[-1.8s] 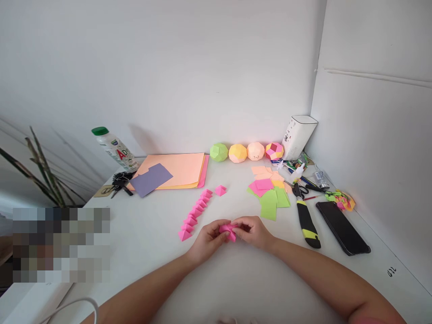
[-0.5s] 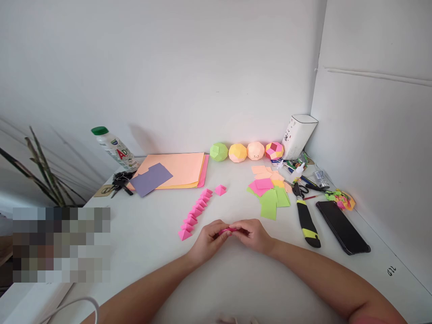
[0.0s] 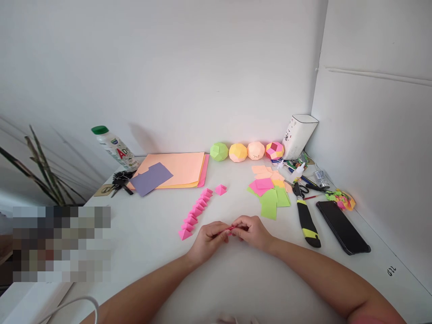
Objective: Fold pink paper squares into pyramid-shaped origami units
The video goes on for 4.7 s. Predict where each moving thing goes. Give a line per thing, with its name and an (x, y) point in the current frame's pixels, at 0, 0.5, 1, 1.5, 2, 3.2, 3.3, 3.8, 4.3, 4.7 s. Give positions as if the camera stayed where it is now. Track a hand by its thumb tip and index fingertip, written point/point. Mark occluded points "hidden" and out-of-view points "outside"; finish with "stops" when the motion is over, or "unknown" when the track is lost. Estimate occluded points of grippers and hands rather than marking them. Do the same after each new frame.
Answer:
left hand: (230, 230)/(236, 234) (230, 231)/(237, 232) (231, 230)/(234, 234) (231, 232)/(230, 238) (227, 225)/(218, 241) (228, 225)/(227, 238) stops
right hand: (231, 230)/(232, 231) (232, 230)/(233, 233) (232, 232)/(234, 236) (233, 234)/(236, 238) (234, 233)/(238, 235) (232, 239)/(234, 238) (231, 240)/(234, 235) (233, 236)/(235, 235) stops

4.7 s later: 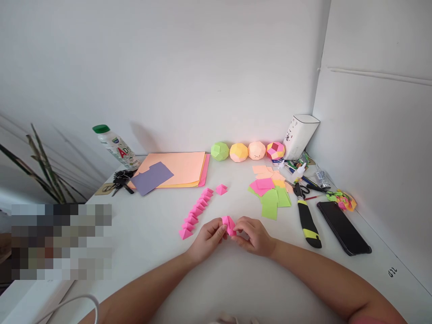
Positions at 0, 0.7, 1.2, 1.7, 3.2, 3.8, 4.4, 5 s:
pink origami unit: (229, 226) (230, 225) (230, 228) (230, 227) (228, 235) (230, 234) (229, 229) (230, 229)
left hand: (228, 224)/(226, 237) (231, 229)/(228, 240) (231, 230)/(226, 242) (232, 230)/(229, 241) (230, 223)/(226, 236) (232, 226)/(232, 235) (230, 230)/(237, 231) (231, 231)/(239, 231)
right hand: (235, 237)/(236, 235) (232, 232)/(237, 232) (232, 233)/(239, 234) (233, 225)/(236, 233) (232, 237)/(225, 238) (236, 236)/(228, 241) (231, 229)/(232, 233) (230, 227)/(234, 230)

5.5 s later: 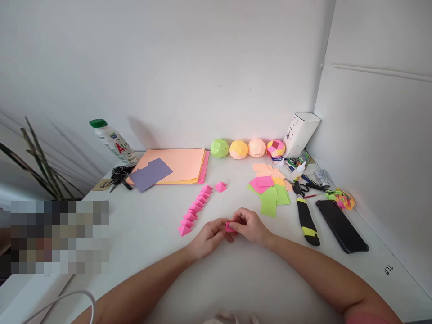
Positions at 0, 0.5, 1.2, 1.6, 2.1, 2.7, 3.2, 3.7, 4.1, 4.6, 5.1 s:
left hand: (228, 230)/(237, 227) (233, 228)/(233, 232) (230, 223)/(230, 229) (230, 226)/(228, 233) (229, 220)/(224, 230) (229, 226)/(228, 232) (227, 222)/(229, 227) (226, 218)/(226, 227) (226, 220)/(231, 223) (228, 223)/(233, 217) (230, 230)/(235, 218)
right hand: (229, 223)/(234, 224) (230, 223)/(235, 222) (230, 227)/(235, 230) (231, 230)/(237, 232) (235, 223)/(238, 222) (231, 226)/(232, 229) (232, 224)/(236, 227) (232, 228)/(233, 230) (231, 227)/(229, 231) (232, 226)/(228, 230) (230, 226)/(235, 225)

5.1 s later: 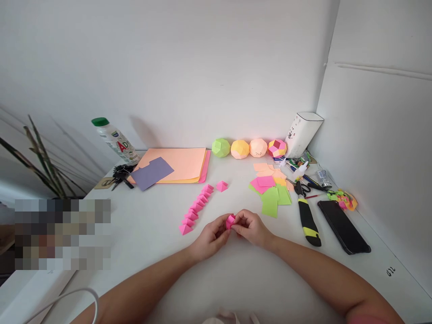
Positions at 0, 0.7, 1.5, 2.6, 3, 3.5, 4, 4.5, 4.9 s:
left hand: (231, 229)/(236, 218) (229, 230)/(234, 214) (231, 231)/(235, 217) (231, 229)/(233, 218) (230, 231)/(235, 219) (229, 228)/(224, 228) (229, 219)/(229, 224) (230, 225)/(232, 217) (229, 227)/(234, 218)
right hand: (231, 226)/(236, 225) (233, 231)/(234, 232) (234, 233)/(236, 235) (236, 232)/(239, 233) (235, 228)/(238, 231) (238, 230)/(232, 218) (235, 227)/(227, 230) stops

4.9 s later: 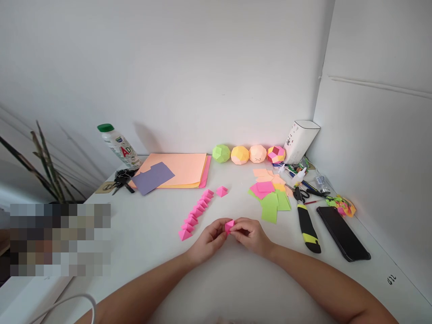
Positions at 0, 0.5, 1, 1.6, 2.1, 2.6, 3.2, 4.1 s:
pink origami unit: (229, 227) (229, 226) (231, 231) (230, 230) (230, 231) (231, 228) (230, 227) (222, 195)
left hand: (228, 233)/(233, 224) (228, 232)/(232, 220) (229, 236)/(234, 223) (230, 234)/(233, 221) (230, 234)/(234, 223) (229, 229)/(232, 221) (227, 223)/(232, 225) (240, 276)/(247, 238)
right hand: (232, 232)/(229, 235) (231, 231)/(234, 221) (235, 237)/(236, 238) (233, 236)/(236, 239) (234, 237)/(240, 238) (238, 234)/(232, 227) (235, 228)/(229, 226) (226, 197)/(224, 199)

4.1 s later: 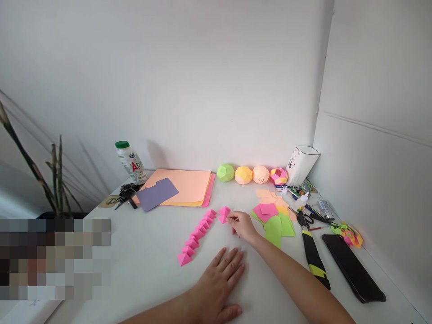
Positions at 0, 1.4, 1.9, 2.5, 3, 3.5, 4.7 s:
pink paper square: (269, 209) (269, 209) (269, 209) (269, 209) (267, 210) (267, 211) (238, 265)
right hand: (228, 219)/(226, 221) (230, 221)/(225, 219) (231, 219)/(226, 219) (264, 217)/(262, 213) (265, 217)/(263, 215) (265, 216)/(262, 215) (235, 264)/(240, 269)

